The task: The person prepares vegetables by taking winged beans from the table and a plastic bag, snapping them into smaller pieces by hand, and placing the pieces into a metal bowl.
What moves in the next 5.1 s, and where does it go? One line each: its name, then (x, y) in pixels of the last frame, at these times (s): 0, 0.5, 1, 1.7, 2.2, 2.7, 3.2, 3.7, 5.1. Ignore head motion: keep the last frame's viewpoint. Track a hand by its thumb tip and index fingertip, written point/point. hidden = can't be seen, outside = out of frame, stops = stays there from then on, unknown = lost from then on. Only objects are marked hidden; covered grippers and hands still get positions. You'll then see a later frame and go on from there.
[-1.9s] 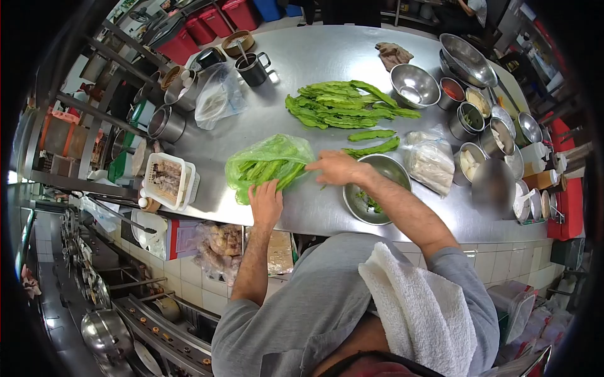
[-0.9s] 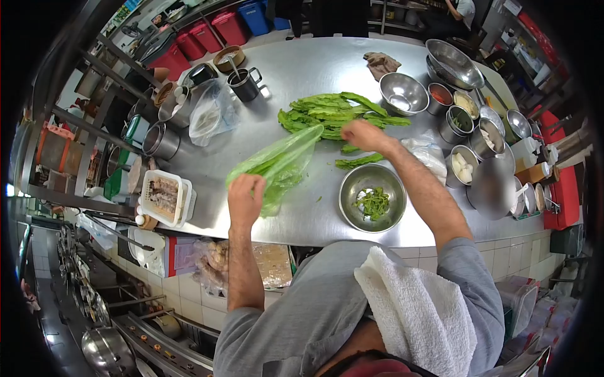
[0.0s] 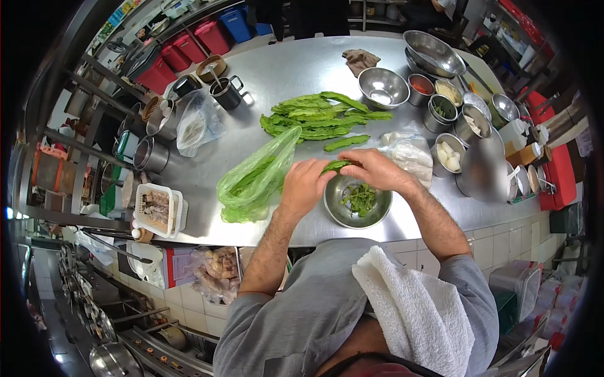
long green winged bean: (327, 168) (327, 177) (324, 180) (337, 181) (296, 167) (244, 167) (303, 172) (303, 180) (298, 193)
left hand: (333, 176)/(328, 161) (331, 183)/(328, 170) (339, 185)/(337, 178) (344, 180)/(342, 174) (259, 140)/(265, 138) (195, 160)/(203, 151) (265, 157)/(273, 145) (340, 197)/(342, 181) (341, 194)/(343, 185)
right hand: (343, 169)/(341, 162) (347, 179)/(343, 171) (343, 186)/(347, 181) (347, 174)/(342, 181) (354, 191)/(352, 191) (379, 192)/(383, 189) (336, 193)/(345, 188) (351, 194)/(356, 190) (351, 188)/(354, 194)

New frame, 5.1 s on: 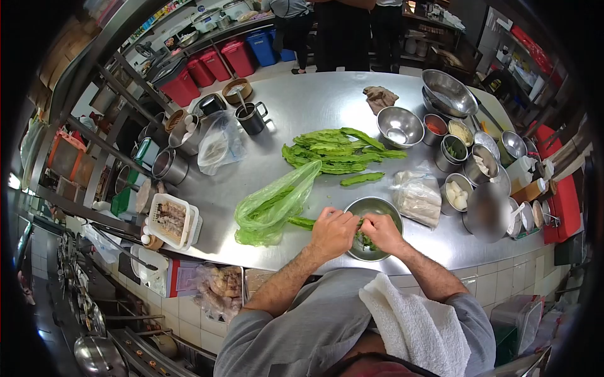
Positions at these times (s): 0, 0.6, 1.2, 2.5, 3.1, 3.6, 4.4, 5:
long green winged bean: (323, 225) (306, 192) (276, 198) hidden hidden hidden hidden hidden
short green winged bean: (361, 178) (361, 178) (361, 178) (333, 218) (333, 224) (337, 222) (295, 197) (260, 215)
left hand: (355, 228)/(357, 220) (286, 181)/(289, 171) (294, 197)/(288, 191) (354, 227)/(355, 218) (354, 233)/(355, 224) (358, 227)/(359, 221) (285, 184)/(283, 178) (240, 200)/(233, 190)
right hand: (364, 222)/(366, 229) (369, 226)/(369, 228) (376, 230)/(371, 225) (367, 226)/(364, 221) (361, 232)/(366, 231) (362, 227)/(366, 227) (373, 237)/(374, 235) (423, 203)/(449, 178)

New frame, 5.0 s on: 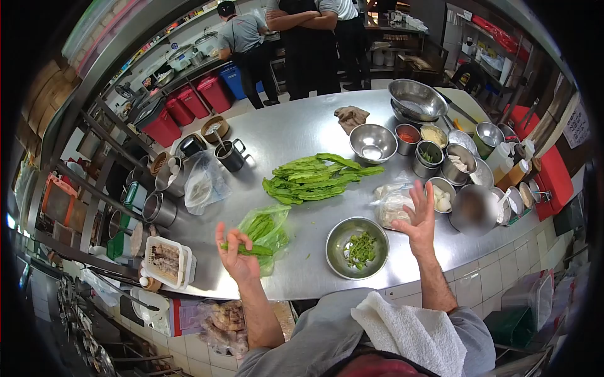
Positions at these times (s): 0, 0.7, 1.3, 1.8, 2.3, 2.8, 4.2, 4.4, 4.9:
short green winged bean: (247, 249) (255, 251) (274, 252) (310, 253) (328, 246) (320, 257) (254, 237) hidden hidden
left hand: (227, 237)/(219, 228) (241, 235)/(236, 228) (235, 234)/(249, 224) (272, 229)/(289, 224) (332, 241)/(328, 222) (341, 255)/(338, 250) (265, 237)/(258, 232) (276, 236)/(268, 226) (336, 216)/(333, 198)
right hand: (400, 215)/(423, 185) (411, 211)/(425, 191) (392, 217)/(391, 202) (336, 260)/(333, 261) (347, 252)/(351, 251) (346, 257)/(350, 255) (344, 193)/(346, 186) (343, 195)/(343, 192) (346, 197)/(349, 198)

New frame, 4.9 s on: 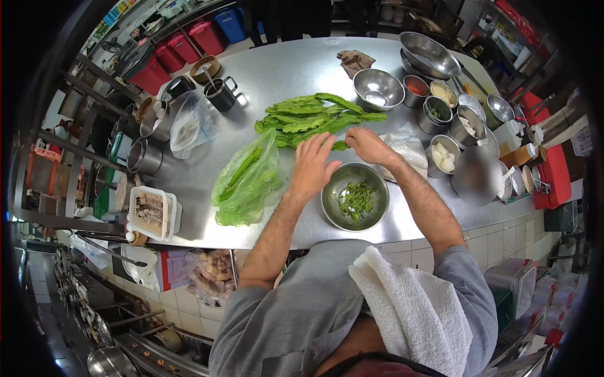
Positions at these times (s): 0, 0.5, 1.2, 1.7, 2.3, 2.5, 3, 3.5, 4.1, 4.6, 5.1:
green winged bean: (327, 145) (326, 152) (310, 178) (324, 185) (298, 159) (289, 154) (317, 171) (318, 188) (324, 194) (262, 164) (247, 158)
left hand: (336, 159)/(334, 140) (346, 159)/(344, 146) (337, 180)/(337, 170) (346, 179)/(345, 172) (282, 133)/(284, 134) (260, 133)/(264, 130) (305, 155)/(289, 139) (339, 194)/(343, 183) (345, 192)/(346, 185) (241, 148)/(243, 141) (243, 154)/(238, 142)
right hand: (348, 140)/(350, 141) (350, 143)/(351, 141) (347, 178)/(349, 176) (352, 177)/(348, 183) (347, 192)/(346, 194) (355, 200)/(355, 195) (344, 185)/(349, 186) (352, 192)/(353, 191) (353, 187)/(349, 194) (352, 197)/(349, 203) (370, 195)/(367, 185)

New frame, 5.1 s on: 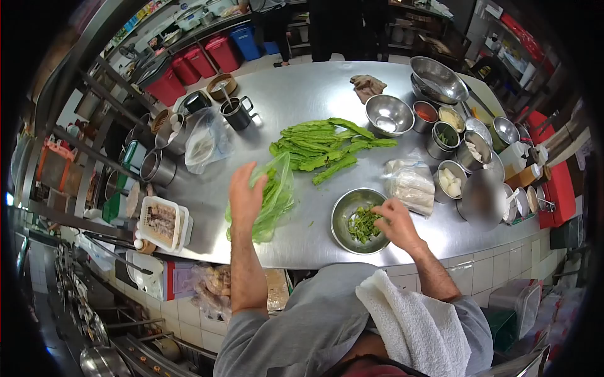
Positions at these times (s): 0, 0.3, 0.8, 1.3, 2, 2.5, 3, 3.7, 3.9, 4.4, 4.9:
green winged bean: (334, 170) (334, 170) (334, 170) (334, 170) (333, 169) (327, 201) (323, 226) (348, 221) (338, 218) (326, 191) (331, 203)
left hand: (259, 175)/(254, 163) (163, 323)/(142, 309) unknown
right hand: (379, 219)/(376, 210) (500, 243)/(526, 244) unknown

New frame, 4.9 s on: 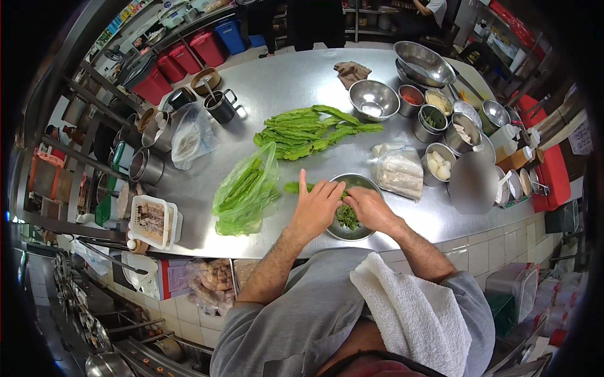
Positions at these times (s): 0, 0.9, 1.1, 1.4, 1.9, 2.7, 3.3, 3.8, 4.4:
green winged bean: (315, 189) (316, 207) (320, 205) (317, 196) (230, 172) (247, 183) hidden hidden hidden
broad green winged bean: hidden (307, 149) (307, 149) (307, 149) (307, 149) (307, 149) (307, 164) (318, 181) (318, 181)
left hand: (339, 204)/(341, 183) (340, 203)/(340, 196) (343, 199)/(341, 191) (333, 188)/(332, 182) (210, 165)/(211, 160) (238, 191)/(229, 174) (297, 173)/(291, 157) (317, 187)/(315, 176) (321, 186)/(316, 174)
right hand: (347, 200)/(350, 199) (346, 201)/(346, 203) (350, 195)/(343, 199) (343, 188)/(335, 188) (361, 199)/(357, 197) (332, 157)/(330, 145) (337, 160)/(333, 150) (345, 188)/(343, 173) (330, 182)/(333, 178)

